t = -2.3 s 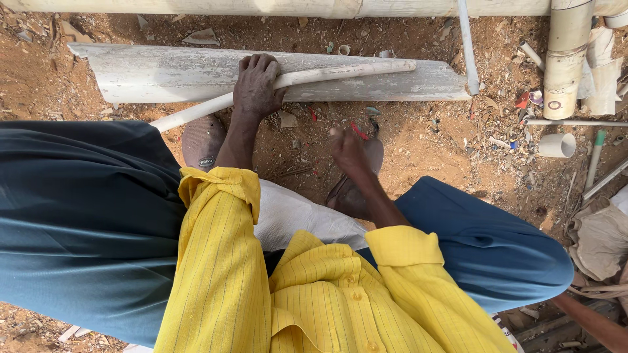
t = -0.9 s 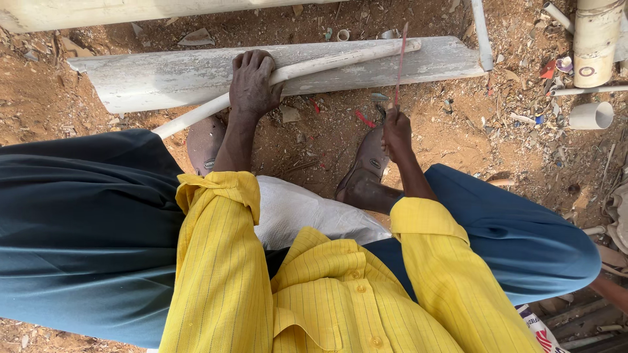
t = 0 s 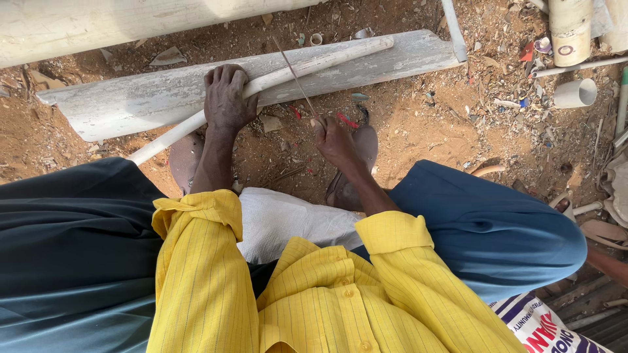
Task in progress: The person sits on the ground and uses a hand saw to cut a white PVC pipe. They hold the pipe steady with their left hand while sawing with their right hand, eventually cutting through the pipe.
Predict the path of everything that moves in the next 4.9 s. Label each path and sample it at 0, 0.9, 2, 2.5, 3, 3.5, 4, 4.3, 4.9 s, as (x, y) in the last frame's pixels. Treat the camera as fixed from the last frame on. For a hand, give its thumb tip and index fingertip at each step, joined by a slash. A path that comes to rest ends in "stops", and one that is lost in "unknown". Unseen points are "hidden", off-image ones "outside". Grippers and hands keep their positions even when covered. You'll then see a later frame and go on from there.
red hacksaw blade: (298, 83) (363, 70) (380, 70) (377, 68) (346, 79) (296, 88) (290, 87) (375, 65) (385, 67)
right hand: (319, 122)/(322, 127) (351, 111)/(346, 123) (367, 108)/(362, 120) (365, 108)/(361, 121) (348, 110)/(344, 114) (314, 127)/(317, 125) (315, 129)/(318, 129) (363, 106)/(357, 121) (374, 103)/(367, 122)

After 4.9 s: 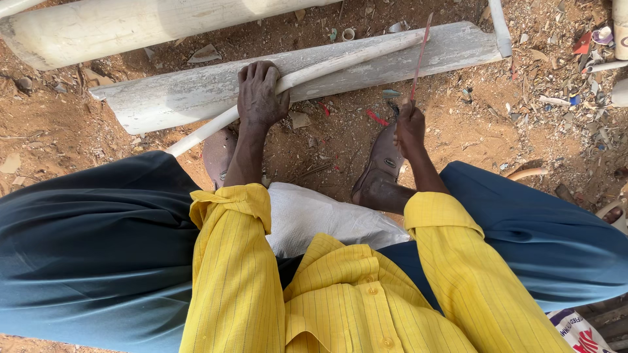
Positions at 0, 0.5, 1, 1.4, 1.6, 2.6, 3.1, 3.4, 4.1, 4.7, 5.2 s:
thin white PVC pipe: (286, 82) (285, 84) (287, 84) (287, 83) (286, 83) (283, 86) (283, 85) (285, 84) (288, 87) (251, 106) (247, 111)
red hacksaw blade: (420, 60) (407, 61) (357, 81) (320, 81) (374, 81) (307, 93) (335, 86) (408, 67) (397, 72) (391, 78) (361, 81)
left hand: (286, 93)/(276, 78) (284, 97)/(274, 83) (285, 98)/(275, 84) (286, 96)/(276, 83) (285, 97)/(276, 82) (283, 98)/(273, 83) (282, 98)/(272, 82) (282, 98)/(273, 81) (272, 97)/(274, 79) (264, 93)/(276, 72) (260, 104)/(272, 71)
right hand: (407, 98)/(399, 118) (396, 103)/(389, 118) (361, 112)/(357, 115) (341, 128)/(342, 130) (374, 113)/(371, 113) (334, 130)/(337, 131) (345, 120)/(342, 124) (391, 109)/(385, 125) (393, 110)/(389, 129) (386, 117)/(384, 132) (364, 123)/(367, 138)

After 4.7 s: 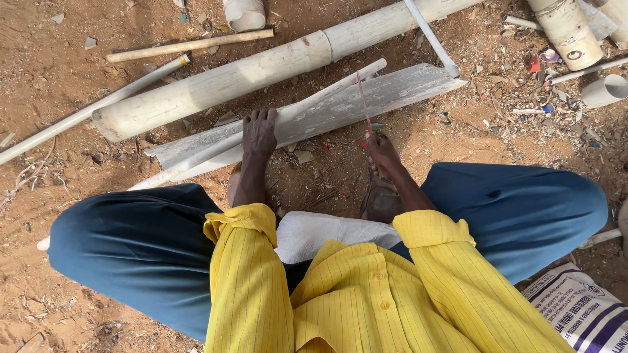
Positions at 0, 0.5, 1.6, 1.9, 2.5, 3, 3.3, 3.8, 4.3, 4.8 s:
thin white PVC pipe: (250, 132) (247, 136) (271, 153) (271, 153) (281, 156) (287, 109) (286, 130) (274, 120) stops
red hacksaw blade: (364, 103) (341, 110) (314, 121) (317, 117) (319, 116) (354, 75) (320, 117) stops
left hand: (265, 131)/(272, 113) (261, 139)/(269, 112) (273, 119)/(265, 105) (284, 142)/(283, 126) (290, 164)/(284, 157) (298, 118)/(284, 120) (293, 135)/(282, 132) (284, 125)/(272, 129) (283, 129)/(267, 127) (276, 136)/(272, 122)
right hand: (367, 134)/(369, 149) (349, 143)/(356, 156) (333, 151)/(340, 155) (336, 148)/(345, 155) (335, 144)/(342, 156) (356, 120)/(356, 136) (334, 146)/(342, 152) stops

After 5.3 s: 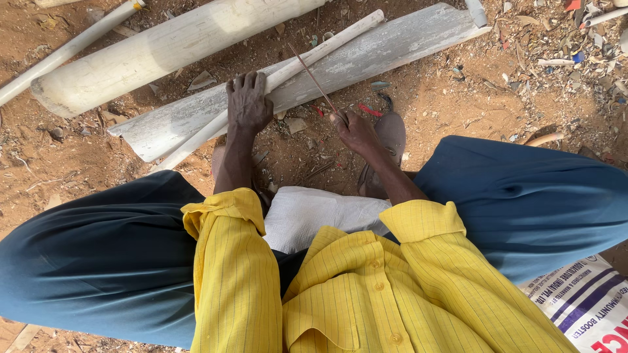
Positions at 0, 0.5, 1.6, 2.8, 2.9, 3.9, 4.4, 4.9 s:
thin white PVC pipe: (255, 92) (254, 82) (251, 103) (248, 104) stops
red hacksaw blade: (312, 77) (312, 75) (303, 82) (315, 85) (333, 83) (310, 88) (310, 81) (312, 86)
left hand: (263, 102)/(260, 76) (277, 91)/(265, 74) (277, 102)/(260, 92) (271, 80)/(263, 75) stops
right hand: (332, 117)/(341, 122) (333, 119)/(343, 127) (330, 122)/(340, 129) (342, 120)/(351, 125) (348, 114)/(357, 122) (344, 124)/(350, 124) stops

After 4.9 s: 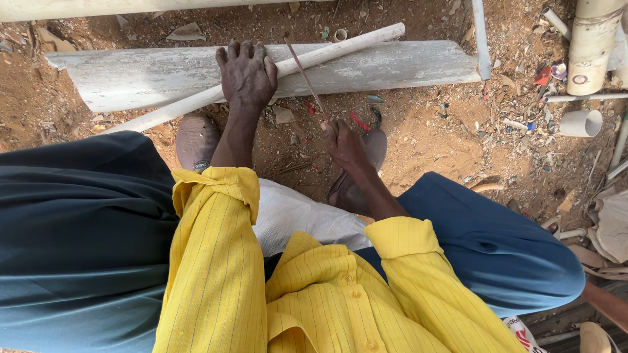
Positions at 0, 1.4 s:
red hacksaw blade: (306, 80) (401, 52)
right hand: (329, 128)/(333, 130) (403, 93)/(397, 114)

